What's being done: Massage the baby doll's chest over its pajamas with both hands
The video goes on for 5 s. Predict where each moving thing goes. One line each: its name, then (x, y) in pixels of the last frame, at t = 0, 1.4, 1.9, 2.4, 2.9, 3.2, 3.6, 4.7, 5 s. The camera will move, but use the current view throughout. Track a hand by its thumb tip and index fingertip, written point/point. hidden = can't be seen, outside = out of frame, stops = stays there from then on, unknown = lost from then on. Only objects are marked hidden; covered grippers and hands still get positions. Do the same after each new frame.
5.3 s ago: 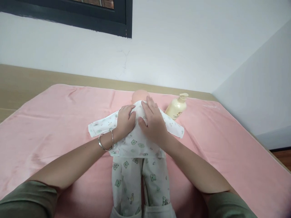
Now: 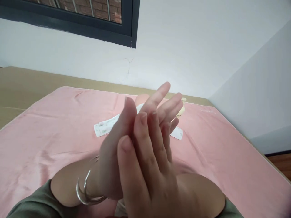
baby doll in white patterned pajamas: (140, 109) (140, 109) (140, 109) (140, 109) (140, 109) (141, 142) stops

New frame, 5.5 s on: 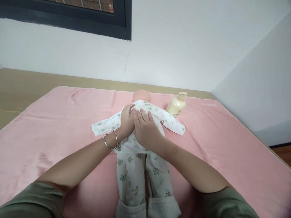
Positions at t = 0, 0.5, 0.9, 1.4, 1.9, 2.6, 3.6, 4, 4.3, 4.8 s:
left hand: (134, 109)/(135, 105) (135, 110)/(136, 104) (136, 110)/(137, 104) (136, 110)/(138, 105) (135, 108)/(139, 107) (142, 116)/(142, 107) (140, 110)/(140, 110) (140, 113)/(142, 113) (140, 112)/(140, 113) (140, 110)/(140, 111)
right hand: (136, 125)/(133, 111) (143, 115)/(146, 105) (144, 110)/(144, 101) (143, 110)/(141, 102) (140, 121)/(137, 109) (145, 107)/(148, 105) (144, 115)/(145, 107) (146, 112)/(146, 109) (146, 111)/(147, 108) (145, 115)/(143, 111)

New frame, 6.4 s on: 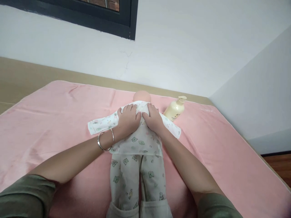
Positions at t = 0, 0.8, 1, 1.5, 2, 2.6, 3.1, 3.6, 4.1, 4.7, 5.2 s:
left hand: (138, 111)/(138, 107) (139, 116)/(141, 113) (139, 114)/(141, 111) (138, 112)/(138, 114) (137, 110)/(137, 113) (137, 109)/(136, 113) (138, 113)/(137, 116) (141, 113)/(142, 114) (138, 109)/(137, 111) stops
right hand: (144, 112)/(144, 107) (145, 109)/(144, 108) (145, 108)/(145, 106) (144, 113)/(143, 108) (142, 115)/(140, 110) (141, 116)/(140, 107) (144, 110)/(145, 107) (146, 109)/(144, 108) (142, 113)/(142, 106) (142, 111)/(144, 103) (142, 116)/(142, 116)

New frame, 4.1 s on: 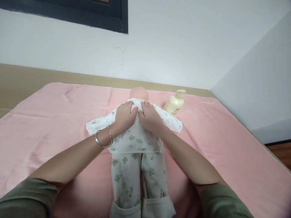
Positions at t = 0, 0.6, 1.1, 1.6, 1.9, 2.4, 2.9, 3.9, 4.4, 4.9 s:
left hand: (135, 106)/(135, 109) (135, 107)/(136, 107) (136, 109)/(137, 108) (135, 108)/(136, 112) (136, 109)/(136, 112) (135, 107)/(135, 110) (136, 109)/(136, 107) (134, 108)/(137, 103) (134, 109)/(137, 105) (134, 109)/(136, 103)
right hand: (140, 110)/(140, 103) (140, 108)/(141, 100) (140, 113)/(141, 113) (140, 111)/(140, 110) (141, 108)/(143, 104) (139, 111)/(139, 105) (140, 110)/(141, 103) (146, 106)/(141, 97) (142, 109)/(141, 99) (138, 110)/(137, 102)

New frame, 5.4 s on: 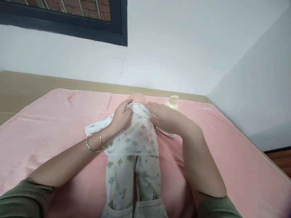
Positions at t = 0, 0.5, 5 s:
left hand: (131, 108)/(133, 100) (158, 81)/(166, 88) unknown
right hand: (152, 117)/(143, 106) (173, 92)/(175, 78) unknown

